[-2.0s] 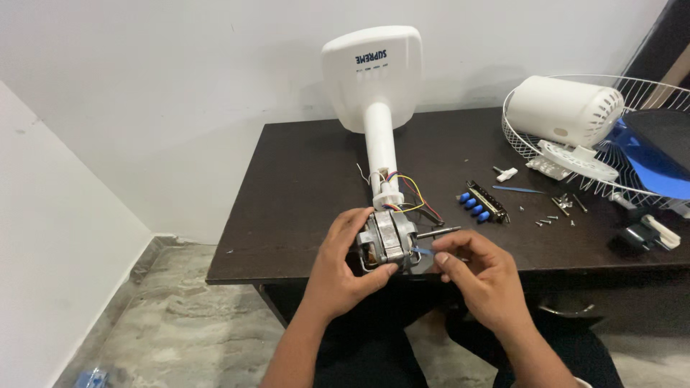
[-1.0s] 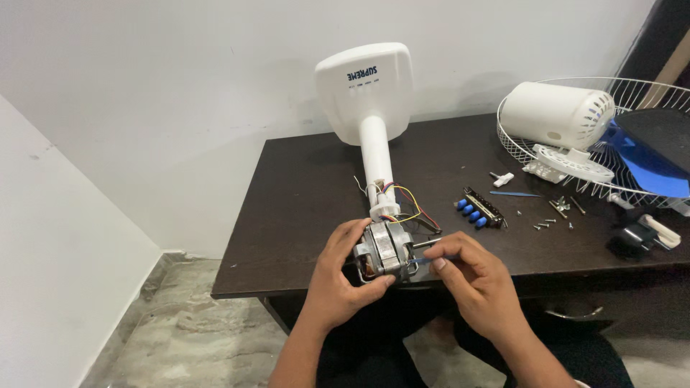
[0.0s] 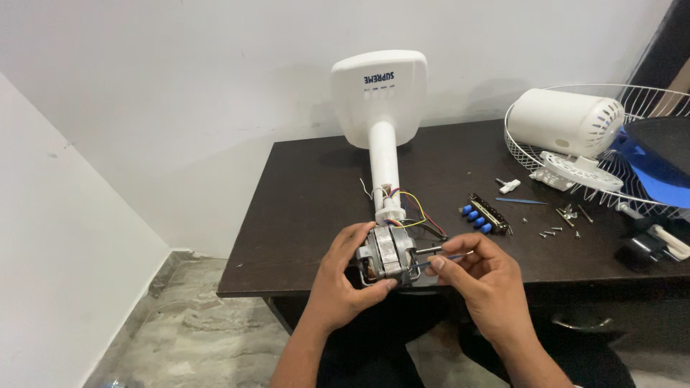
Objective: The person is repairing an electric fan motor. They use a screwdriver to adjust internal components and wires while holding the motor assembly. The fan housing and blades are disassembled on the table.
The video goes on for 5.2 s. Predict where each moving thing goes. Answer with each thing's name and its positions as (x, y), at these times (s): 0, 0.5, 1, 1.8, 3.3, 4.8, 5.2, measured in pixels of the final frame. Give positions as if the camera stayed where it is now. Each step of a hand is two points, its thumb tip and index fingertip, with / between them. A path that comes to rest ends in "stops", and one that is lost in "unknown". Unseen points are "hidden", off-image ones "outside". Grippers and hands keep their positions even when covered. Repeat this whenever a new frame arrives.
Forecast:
thin blue-handled tool: (442, 260) (432, 261) (431, 263) (431, 269) (424, 268) (416, 273) (422, 269)
right hand: (440, 262)/(444, 252) (437, 257)/(431, 251) (457, 254)/(440, 273) (452, 261)/(451, 282) (447, 275)/(425, 250) (424, 281)/(424, 267) (441, 272)/(435, 263)

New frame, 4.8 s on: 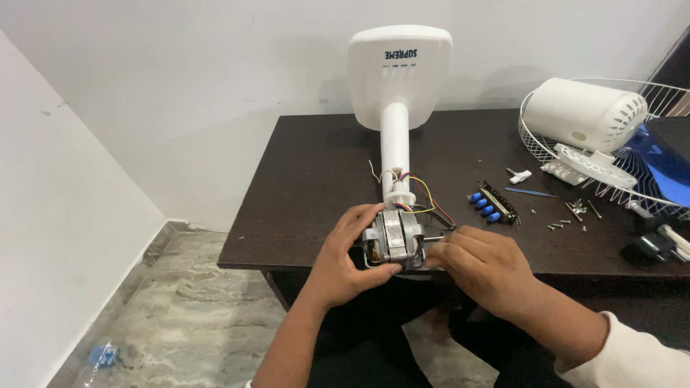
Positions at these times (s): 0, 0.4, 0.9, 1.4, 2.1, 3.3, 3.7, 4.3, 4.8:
left hand: (395, 273)/(384, 207) (395, 273)/(382, 209) (406, 279)/(396, 211) (406, 264)/(399, 210) (405, 262)/(395, 209) (406, 265)/(393, 206) (406, 266)/(394, 209) stops
right hand: (433, 265)/(434, 250) (451, 256)/(446, 247) (443, 255)/(437, 246) (441, 259)/(428, 248) (441, 252)/(429, 241) (441, 251)/(427, 244) (444, 245)/(424, 238) (431, 251)/(427, 252) (430, 258)/(426, 249)

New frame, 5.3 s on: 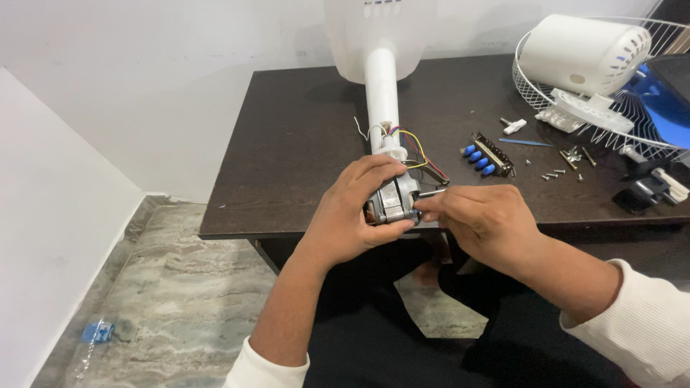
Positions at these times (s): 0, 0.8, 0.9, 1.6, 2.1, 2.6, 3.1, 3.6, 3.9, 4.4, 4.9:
metal fan motor assembly: (392, 200) (390, 198) (388, 198) (392, 189) (397, 188) (393, 191) (369, 177) stops
thin blue-handled tool: hidden hidden hidden (452, 146) (435, 153) (439, 167) (510, 178) (462, 198) stops
left hand: (407, 229)/(401, 172) (405, 225)/(394, 163) (403, 230)/(389, 162) (403, 225)/(372, 156) (406, 227)/(377, 158) (398, 227)/(369, 161) (371, 208)/(351, 148) (367, 206)/(350, 155) stops
right hand: (440, 216)/(424, 203) (419, 206)/(427, 218) (450, 177)/(448, 189) (423, 202)/(435, 154) (407, 217)/(416, 157) (411, 220)/(420, 164) (510, 183)/(505, 165) (466, 193)/(476, 177) (526, 184)/(527, 166) (330, 239)/(325, 231) (301, 243)/(298, 244)

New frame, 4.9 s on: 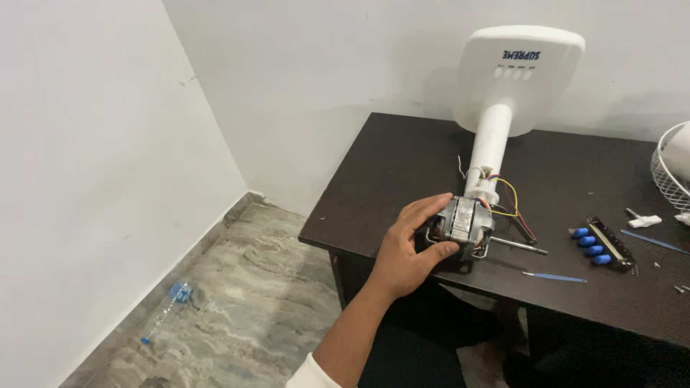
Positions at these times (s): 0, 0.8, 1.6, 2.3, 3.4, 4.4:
left hand: (457, 249)/(449, 197) (463, 250)/(457, 198) (452, 248)/(440, 201) outside outside (470, 204)/(465, 199)
right hand: (382, 266)/(376, 265) (538, 313)/(499, 317) (522, 331)/(496, 344) (434, 346)/(438, 343) (464, 357)/(463, 323) (557, 315)/(561, 305)

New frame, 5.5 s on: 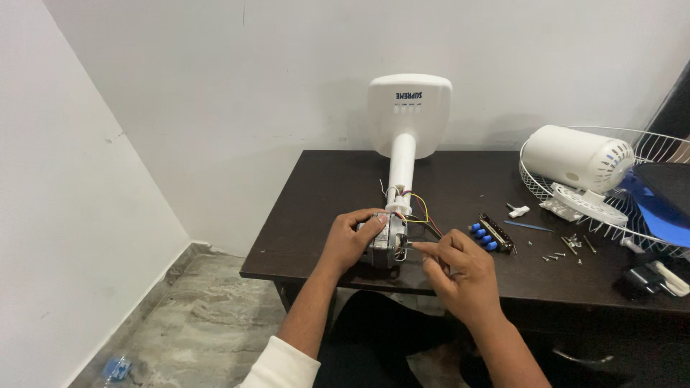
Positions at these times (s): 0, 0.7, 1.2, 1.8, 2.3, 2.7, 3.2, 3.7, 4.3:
right hand: (428, 258)/(421, 248) (430, 260)/(418, 246) (423, 259)/(415, 247) (423, 254)/(416, 246) (423, 254)/(417, 246) (423, 255)/(417, 246) (420, 252)/(418, 249) (414, 257)/(417, 256) (417, 262)/(420, 268)

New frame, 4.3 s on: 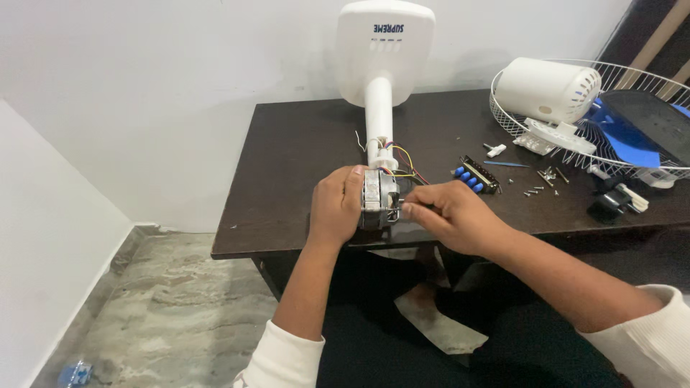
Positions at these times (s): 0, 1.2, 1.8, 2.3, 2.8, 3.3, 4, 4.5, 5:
thin blue-handled tool: (400, 208) (398, 211) (392, 211) (407, 208) (424, 203) (442, 199) (407, 222) stops
left hand: (356, 167)/(369, 173) (353, 169)/(366, 172) (354, 167)/(371, 172) (353, 169)/(370, 174) (354, 167)/(372, 173) (352, 170)/(367, 176) (396, 211)/(389, 168) stops
right hand: (409, 212)/(411, 217) (406, 217)/(402, 210) (401, 218)/(396, 211) (397, 220)/(393, 204) (416, 206)/(407, 191) (451, 207)/(442, 184) (414, 232)/(406, 215) (416, 234)/(407, 225) (416, 236)/(406, 223)

